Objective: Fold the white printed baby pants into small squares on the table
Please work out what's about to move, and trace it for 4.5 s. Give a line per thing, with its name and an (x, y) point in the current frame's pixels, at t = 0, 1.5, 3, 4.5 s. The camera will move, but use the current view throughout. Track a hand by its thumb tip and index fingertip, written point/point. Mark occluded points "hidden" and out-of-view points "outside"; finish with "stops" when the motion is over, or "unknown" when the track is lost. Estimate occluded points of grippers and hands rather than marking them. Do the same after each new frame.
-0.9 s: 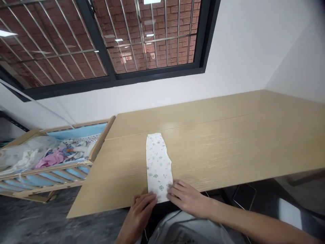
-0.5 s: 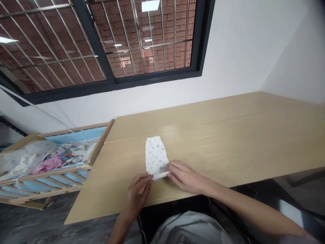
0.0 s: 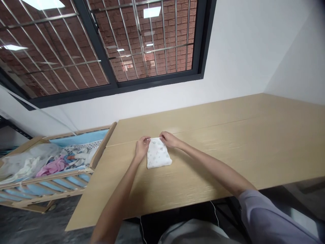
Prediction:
left hand: (149, 140)/(151, 139) (165, 174)/(159, 165) (150, 167)/(154, 167) (153, 150)/(153, 147)

